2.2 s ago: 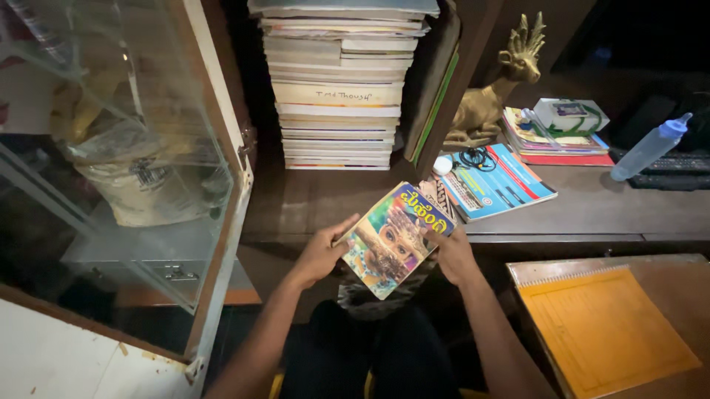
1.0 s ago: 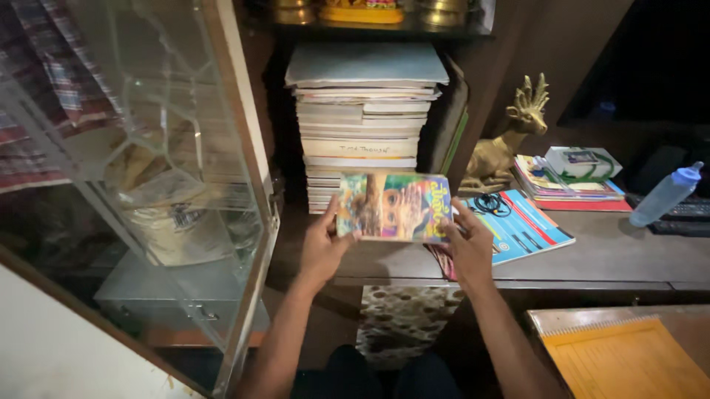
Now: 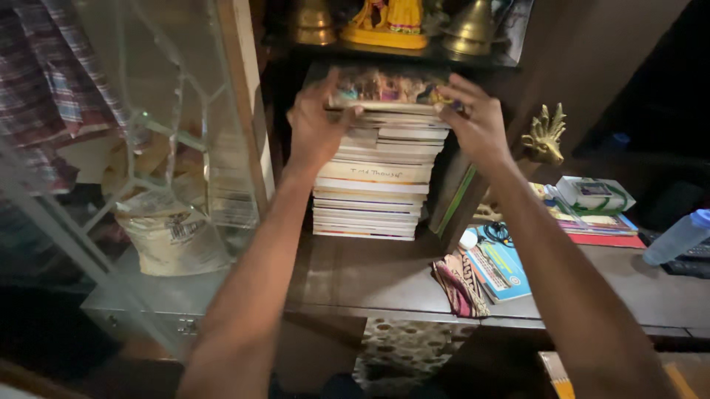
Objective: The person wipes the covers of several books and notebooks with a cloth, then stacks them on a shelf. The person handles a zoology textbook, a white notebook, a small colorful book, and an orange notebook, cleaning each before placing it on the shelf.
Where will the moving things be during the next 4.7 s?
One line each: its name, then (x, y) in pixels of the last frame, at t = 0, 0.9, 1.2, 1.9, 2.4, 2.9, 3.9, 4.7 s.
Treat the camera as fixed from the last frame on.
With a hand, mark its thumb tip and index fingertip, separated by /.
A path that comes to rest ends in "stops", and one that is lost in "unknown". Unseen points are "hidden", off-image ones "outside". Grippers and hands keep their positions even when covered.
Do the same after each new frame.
orange spiral notebook: (679, 382) (679, 382) (679, 382) (679, 382) outside (594, 382) (415, 302) (401, 295)
pink patterned cloth: (459, 285) (459, 285) (459, 285) (459, 285) (459, 285) (459, 285) (475, 286) (438, 271)
left hand: (355, 109)/(335, 69) (346, 105)/(352, 91) (385, 151)/(387, 117) (538, 361)/(541, 333) outside/(530, 361) (461, 340)/(453, 294) (342, 281)/(342, 271) (342, 279)/(342, 271)
right hand: (442, 108)/(441, 88) (441, 114)/(429, 95) (435, 160)/(432, 130) outside/(599, 388) outside (574, 391)/(571, 374) (486, 279)/(483, 279) (420, 290)/(425, 262)

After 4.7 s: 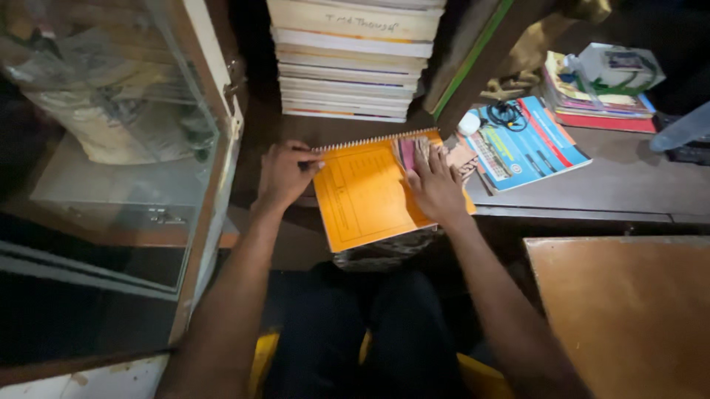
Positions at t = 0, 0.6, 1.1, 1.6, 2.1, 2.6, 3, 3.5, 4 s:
orange spiral notebook: (388, 188) (386, 189) (397, 188) (401, 201) (427, 201) (369, 183) (390, 191) (381, 183) (382, 178)
pink patterned cloth: (430, 157) (431, 150) (371, 194) (463, 184) (477, 180) (475, 177) (480, 176) (408, 178) (407, 145)
left hand: (321, 166)/(320, 156) (316, 164)/(320, 158) (317, 164)/(321, 156) (346, 232)/(347, 195) (353, 186)/(353, 179) (301, 150)/(292, 143) (322, 157)/(304, 126) (316, 160)/(312, 148) (314, 155)/(313, 142)
right hand: (407, 178)/(416, 147) (409, 164)/(415, 137) (355, 227)/(357, 189) (449, 196)/(453, 173) (486, 187)/(483, 171) (476, 188)/(477, 174) (498, 177)/(490, 165) (420, 182)/(427, 155) (404, 161)/(401, 130)

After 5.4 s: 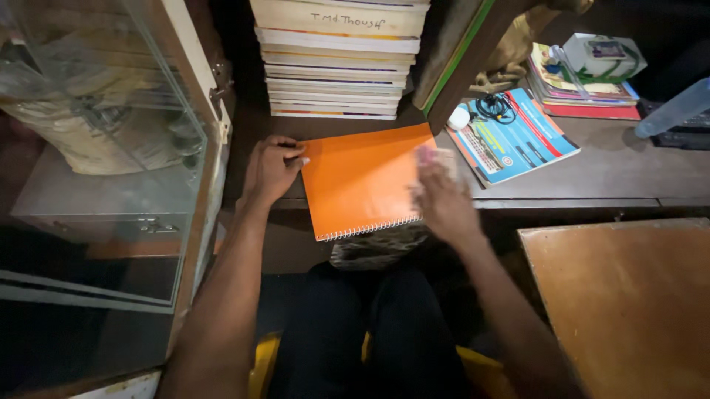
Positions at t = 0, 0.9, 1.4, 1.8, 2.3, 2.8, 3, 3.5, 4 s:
orange spiral notebook: (374, 182) (384, 181) (390, 179) (401, 129) (408, 213) (415, 227) (426, 225) (386, 227) (401, 245)
pink patterned cloth: (435, 168) (450, 152) (481, 182) (478, 214) (505, 208) stops
left hand: (305, 161)/(302, 150) (317, 155)/(311, 150) (375, 220)/(393, 202) (338, 160)/(337, 148) (355, 234)/(354, 220) (372, 224)/(392, 222) (378, 221)/(406, 219) (371, 243)/(381, 228) (367, 246)/(359, 230)
right hand: (417, 192)/(422, 162) (433, 169)/(440, 144) (477, 173)/(472, 158) (463, 174)/(462, 160) (471, 199)/(446, 197) (467, 221)/(444, 196) (462, 215)/(436, 201) (440, 208)/(403, 209) (457, 223)/(434, 208)

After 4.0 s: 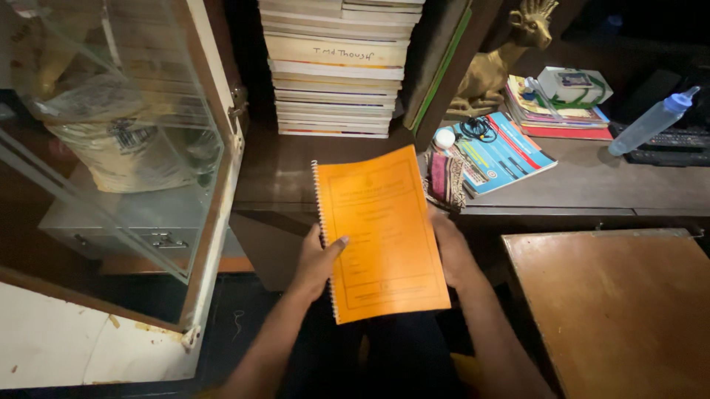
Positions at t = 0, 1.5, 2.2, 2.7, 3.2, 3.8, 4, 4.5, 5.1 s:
orange spiral notebook: (379, 234) (382, 119) (400, 163) (389, 171) (377, 178) (371, 185) (384, 195) (385, 211) (376, 206)
left hand: (350, 236)/(343, 224) (329, 138)/(325, 129) (252, 176)/(317, 166) (322, 213)/(306, 185) (310, 218)/(303, 193) (320, 191)/(318, 175) (335, 201)/(330, 190) (334, 169)/(330, 155) (324, 166)/(323, 159)
right hand: (426, 210)/(407, 200) (415, 140)/(412, 125) (448, 186)/(449, 164) (444, 202)/(435, 191) (446, 205)/(437, 190) (445, 198)/(461, 178) (386, 167)/(393, 143) (352, 161)/(350, 150) (359, 162)/(358, 158)

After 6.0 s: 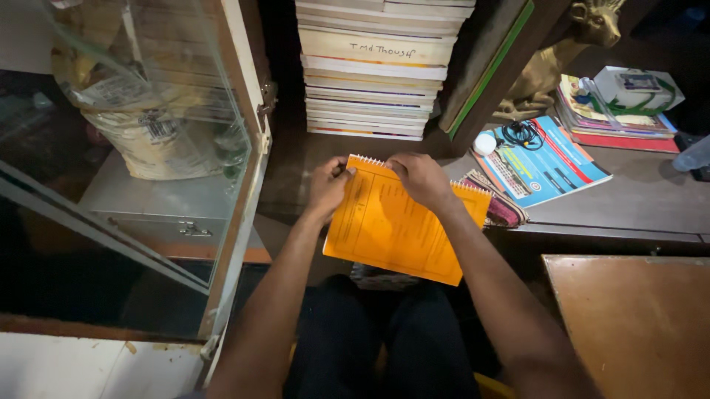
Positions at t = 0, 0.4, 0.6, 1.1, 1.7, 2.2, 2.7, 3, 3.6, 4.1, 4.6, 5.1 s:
orange spiral notebook: (405, 222) (403, 219) (405, 218) (405, 221) (405, 215) (405, 212) (404, 205) (409, 206) (412, 210) (406, 214) stops
left hand: (354, 170)/(355, 164) (354, 171)/(356, 164) (354, 168)/(356, 162) (355, 170)/(357, 163) (348, 168)/(348, 162) (343, 168)/(345, 161) (339, 164)/(340, 157) (345, 164)/(345, 153) (360, 166)/(353, 155) stops
right hand: (387, 164)/(389, 161) (401, 166)/(403, 164) (404, 173)/(407, 168) (413, 173)/(417, 172) (466, 183)/(471, 168) (484, 155)/(475, 167) (492, 156)/(487, 160) (484, 154)/(474, 160) (474, 164)/(486, 143) (365, 159)/(364, 151) (370, 156)/(367, 153) (365, 159)/(364, 151)

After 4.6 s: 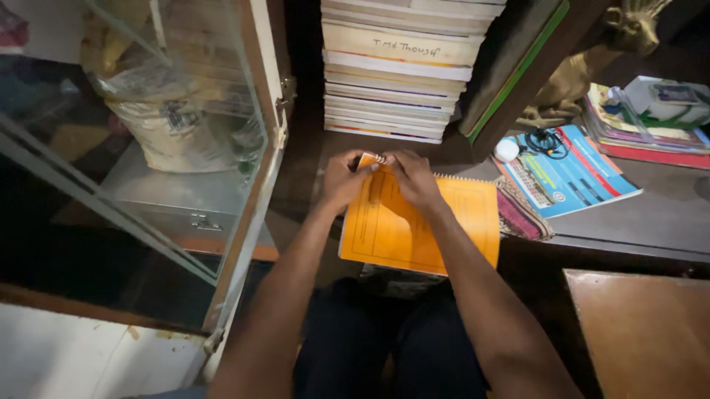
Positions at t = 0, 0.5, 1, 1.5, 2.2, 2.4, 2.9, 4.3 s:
left hand: (377, 164)/(376, 157) (376, 164)/(373, 156) (378, 164)/(375, 159) (370, 166)/(365, 148) stops
right hand: (389, 157)/(386, 154) (384, 160)/(384, 153) (380, 158)/(374, 150) (377, 158)/(374, 153) (385, 159)/(384, 153) (385, 160)/(384, 154) (386, 161)/(389, 151) (371, 151)/(369, 147)

